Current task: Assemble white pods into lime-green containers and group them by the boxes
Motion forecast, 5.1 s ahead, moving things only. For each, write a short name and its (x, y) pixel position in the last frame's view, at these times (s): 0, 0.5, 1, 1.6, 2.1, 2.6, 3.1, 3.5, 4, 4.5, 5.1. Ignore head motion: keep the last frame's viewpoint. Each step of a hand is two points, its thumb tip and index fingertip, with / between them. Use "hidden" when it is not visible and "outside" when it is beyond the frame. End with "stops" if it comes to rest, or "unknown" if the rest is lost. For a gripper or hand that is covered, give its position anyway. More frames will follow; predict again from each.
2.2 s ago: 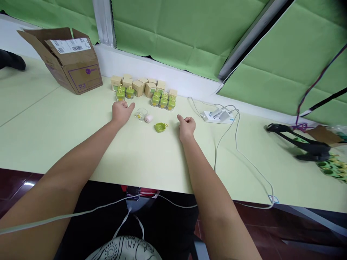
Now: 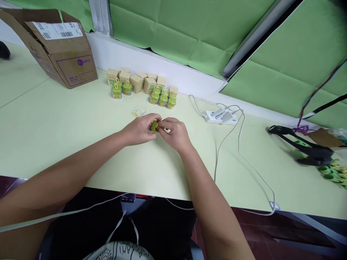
lime-green container lid with loop: (155, 126) (155, 127) (155, 126) (155, 124) (157, 126) (157, 128) (158, 126) (165, 123) (162, 125) stops
white pod: (146, 117) (146, 117) (146, 117) (146, 117) (146, 117) (146, 117) (146, 117) (146, 117) (147, 119) (151, 115) (165, 115)
left hand: (153, 132)/(160, 124) (152, 134)/(160, 126) (153, 133)/(160, 124) (153, 132)/(161, 124) (153, 133)/(162, 125) (154, 134)/(163, 126) (154, 133)/(163, 125) (148, 119)/(151, 113) (145, 123)/(152, 117) (150, 120)/(154, 113) (155, 123)/(154, 101)
right hand: (160, 128)/(153, 129) (161, 129)/(156, 133) (157, 127)/(152, 129) (157, 126)/(158, 127) (155, 127)/(157, 125) (155, 128)/(158, 127) (155, 127)/(157, 127) (166, 123)/(164, 122) (166, 125)/(162, 120) (167, 122)/(165, 117) (162, 114)/(164, 111)

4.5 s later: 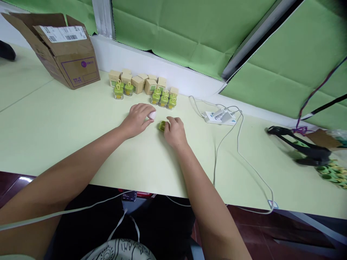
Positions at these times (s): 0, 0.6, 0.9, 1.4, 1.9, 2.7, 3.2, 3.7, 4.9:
lime-green container lid with loop: (162, 126) (162, 126) (162, 126) (162, 126) (157, 124) (154, 118) stops
white pod: (152, 115) (166, 115) (169, 114) (172, 116) (168, 119) (163, 118) (160, 118) stops
left hand: (151, 119)/(155, 113) (156, 123)/(156, 102) (146, 122)/(142, 102) (147, 118)/(149, 107) (155, 131)/(160, 122) (152, 124)/(159, 114) (156, 125)/(160, 114) (156, 123)/(160, 113) (160, 126)/(162, 114)
right hand: (168, 122)/(166, 117) (164, 114)/(165, 111) (164, 115)/(170, 111) (168, 118)/(173, 114) (164, 116)/(168, 117) (163, 113)/(166, 113) (160, 116)/(160, 114) (160, 116)/(160, 114) (158, 118)/(160, 118)

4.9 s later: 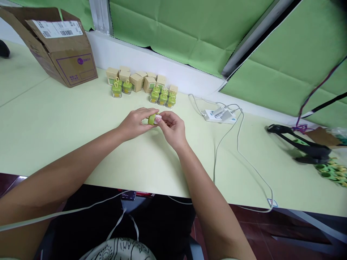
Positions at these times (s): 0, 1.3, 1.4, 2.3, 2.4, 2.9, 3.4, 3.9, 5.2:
white pod: (158, 119) (158, 119) (162, 117) (164, 115) (163, 115) (158, 117) (158, 119) (157, 120) (158, 117)
right hand: (156, 117)/(158, 116) (158, 115)/(162, 116) (161, 113)/(165, 115) (162, 114)/(166, 112) (160, 115)/(164, 113) (154, 120)/(155, 111) (153, 122)/(155, 114) (154, 120)/(158, 116) (155, 119)/(159, 114)

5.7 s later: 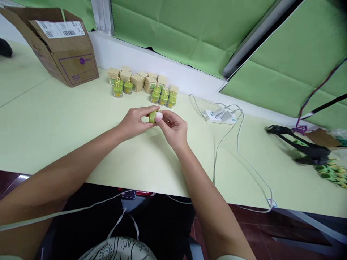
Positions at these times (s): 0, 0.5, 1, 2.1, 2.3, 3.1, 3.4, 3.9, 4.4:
lime-green container lid with loop: (152, 116) (152, 118) (152, 117) (154, 116) (155, 116) (163, 115) (163, 116) (167, 115) (161, 116)
clear container base with yellow sticker: hidden hidden hidden hidden hidden hidden hidden (140, 111) (151, 118)
left hand: (159, 125)/(161, 109) (158, 124)/(161, 111) (159, 123)/(161, 111) (155, 123)/(159, 112) (154, 123)/(159, 112) (158, 118)/(160, 110) (156, 115)/(158, 110) (144, 115)/(142, 100) (151, 124)/(156, 114)
right hand: (156, 119)/(158, 113) (155, 120)/(160, 115) (155, 119)/(160, 113) (159, 115)/(161, 113) (156, 117)/(161, 113) (164, 111)/(164, 117) (165, 112)/(165, 117) (170, 111)/(169, 115) (167, 111)/(167, 116)

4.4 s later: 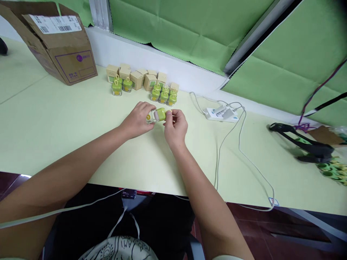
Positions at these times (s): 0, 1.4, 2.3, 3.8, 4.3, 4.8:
lime-green container lid with loop: (161, 114) (141, 102) (126, 88) stops
clear container base with yellow sticker: (151, 116) (138, 108) (126, 93) stops
lime-green container lid with loop: (155, 93) (155, 93) (156, 88) (154, 116) stops
clear container base with yellow sticker: (155, 98) (155, 98) hidden (150, 120) stops
left hand: (151, 122)/(156, 112) (124, 100)/(124, 91) (115, 96)/(115, 90) unknown
right hand: (167, 110)/(167, 114) (136, 107)/(141, 102) (152, 91)/(152, 86) (155, 112)/(158, 116) (157, 112)/(160, 116) (156, 112)/(156, 114)

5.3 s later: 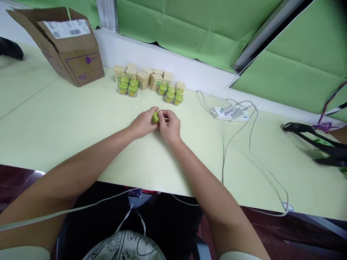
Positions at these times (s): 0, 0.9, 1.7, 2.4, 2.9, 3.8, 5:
lime-green container lid with loop: (156, 116) (165, 111) (166, 112) (168, 113) (177, 114) (173, 113) (165, 108)
white pod: hidden (159, 112) (160, 114) (159, 112) (162, 120) (160, 118) hidden
left hand: (159, 123)/(160, 109) (163, 117)/(163, 105) (162, 115)/(168, 109) (161, 114)/(163, 108) (163, 123)/(166, 115) (164, 119)/(167, 106) (165, 116)/(165, 104)
right hand: (159, 111)/(158, 114) (164, 109)/(166, 106) (163, 107)/(163, 106) (164, 106)/(165, 105) (177, 103)/(179, 108) (168, 105)/(171, 105) (169, 109)/(168, 107)

